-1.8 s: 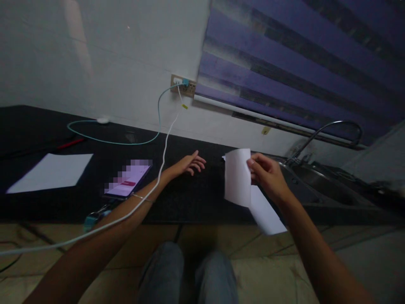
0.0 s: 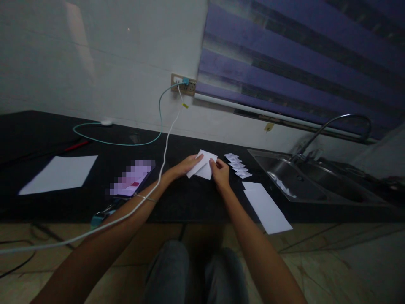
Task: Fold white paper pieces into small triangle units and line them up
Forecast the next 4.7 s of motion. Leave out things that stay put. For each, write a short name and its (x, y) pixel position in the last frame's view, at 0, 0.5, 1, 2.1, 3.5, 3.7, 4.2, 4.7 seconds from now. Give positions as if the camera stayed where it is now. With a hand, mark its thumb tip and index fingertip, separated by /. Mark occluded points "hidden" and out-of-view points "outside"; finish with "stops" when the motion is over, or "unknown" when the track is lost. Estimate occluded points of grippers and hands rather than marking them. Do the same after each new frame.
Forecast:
small white paper sheet: (203, 165) (199, 161) (200, 160) (199, 158) (203, 153) stops
left hand: (205, 154)/(206, 161) (198, 151)/(197, 158) (203, 155)/(201, 160) (204, 160)/(197, 163) (204, 163)/(198, 170) (202, 161)/(197, 168) (202, 164)/(192, 175) (200, 160)/(188, 174)
right hand: (210, 159)/(210, 164) (201, 163)/(201, 168) (203, 163)/(202, 166) (201, 164)/(202, 171) (207, 161)/(207, 168) (207, 161)/(206, 170) (205, 163)/(205, 168) (206, 164)/(204, 170)

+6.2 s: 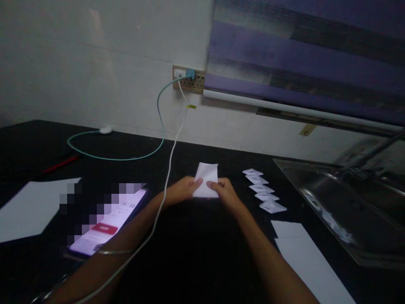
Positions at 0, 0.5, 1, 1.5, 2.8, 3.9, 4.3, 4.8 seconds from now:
left hand: (207, 180)/(199, 194) (205, 180)/(200, 194) (205, 176)/(200, 190) (205, 176)/(200, 189) (206, 174)/(198, 187) (205, 177)/(200, 182) (204, 176)/(200, 182) (204, 180)/(200, 190)
right hand: (206, 181)/(205, 189) (206, 181)/(206, 188) (207, 182)/(207, 188) (209, 176)/(208, 187) (209, 176)/(211, 187) (211, 177)/(207, 168) (207, 179)/(206, 180) (208, 176)/(207, 179)

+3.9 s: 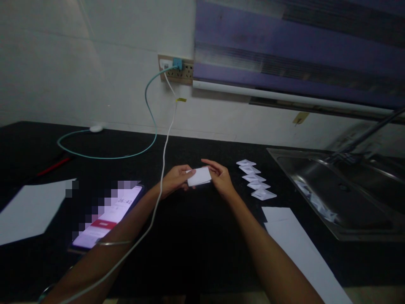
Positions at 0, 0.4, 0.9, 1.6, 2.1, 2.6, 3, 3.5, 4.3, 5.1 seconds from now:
left hand: (199, 171)/(194, 176) (198, 170)/(195, 176) (199, 174)/(195, 184) (199, 172)/(192, 188) (200, 175)/(188, 190) (199, 169)/(190, 186) (196, 164)/(194, 176) (196, 169)/(194, 178) (201, 173)/(198, 179) (199, 174)/(196, 185)
right hand: (205, 171)/(201, 162) (200, 173)/(201, 174) (201, 170)/(201, 173) (204, 170)/(204, 171) (206, 167)/(207, 167) (199, 173)/(202, 160) (193, 182)/(194, 166) (192, 186)/(193, 168) (204, 170)/(202, 171) (204, 169)/(203, 171)

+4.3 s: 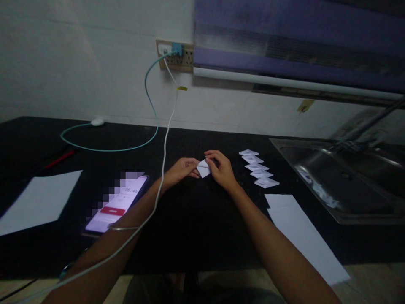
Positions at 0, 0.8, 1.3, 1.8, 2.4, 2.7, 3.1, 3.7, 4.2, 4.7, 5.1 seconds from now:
small white paper sheet: (203, 168) (204, 168) (205, 164) (205, 164) (204, 161) (205, 157) (199, 160) (201, 166) (202, 169) (206, 169) (200, 169)
left hand: (205, 163)/(202, 169) (203, 163)/(200, 174) (199, 162)/(197, 173) (198, 162)/(195, 172) (196, 157)/(192, 171) (194, 149)/(192, 160) (195, 154)/(195, 162) (197, 160)/(196, 169) (200, 162)/(199, 168) (200, 163)/(199, 171) (197, 162)/(197, 167)
right hand: (208, 159)/(205, 161) (207, 158)/(207, 160) (205, 157)/(212, 151) (203, 164)/(203, 160) (204, 164)/(202, 162) (207, 158)/(206, 161) (206, 165)/(199, 159) (210, 158)/(207, 153) (204, 161)/(204, 161) (205, 161)/(207, 158) (204, 165)/(200, 165)

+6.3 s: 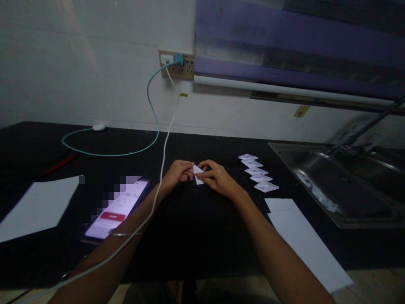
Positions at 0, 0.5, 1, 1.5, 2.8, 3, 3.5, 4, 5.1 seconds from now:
left hand: (196, 165)/(194, 172) (197, 167)/(197, 173) (198, 168)/(198, 175) (202, 167)/(199, 176) (202, 167)/(198, 168) (199, 163)/(197, 167) (201, 165)/(197, 171) (201, 164)/(196, 178) (204, 173)/(199, 182)
right hand: (201, 178)/(193, 177) (201, 169)/(200, 167) (198, 173)/(198, 178) (202, 169)/(202, 175) (198, 172)/(202, 167) (197, 171)/(201, 168) (198, 168)/(203, 163) (201, 167)/(204, 163) (203, 164)/(203, 162)

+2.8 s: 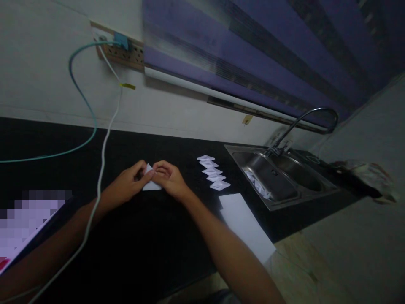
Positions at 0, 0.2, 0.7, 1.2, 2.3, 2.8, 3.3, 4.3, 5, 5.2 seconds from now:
small white paper sheet: (151, 179) (149, 181) (149, 179) (150, 177) (154, 176) (150, 167) (151, 168) (148, 163) (151, 173) (153, 172)
left hand: (155, 172)/(151, 173) (150, 166)/(149, 172) (154, 169)/(150, 176) (154, 168)/(149, 184) (156, 178)/(151, 188) (151, 172)/(149, 183) (151, 173)/(151, 182) (149, 166)/(144, 180) (150, 167)/(148, 164) (155, 175)/(152, 167)
right hand: (148, 177)/(155, 171) (147, 176)/(154, 172) (149, 172)/(157, 166) (153, 171)/(159, 166) (157, 168)/(158, 165) (157, 172)/(153, 161) (159, 170)/(158, 170) (157, 170)/(160, 169) (158, 173)/(159, 172) (160, 173)/(162, 172)

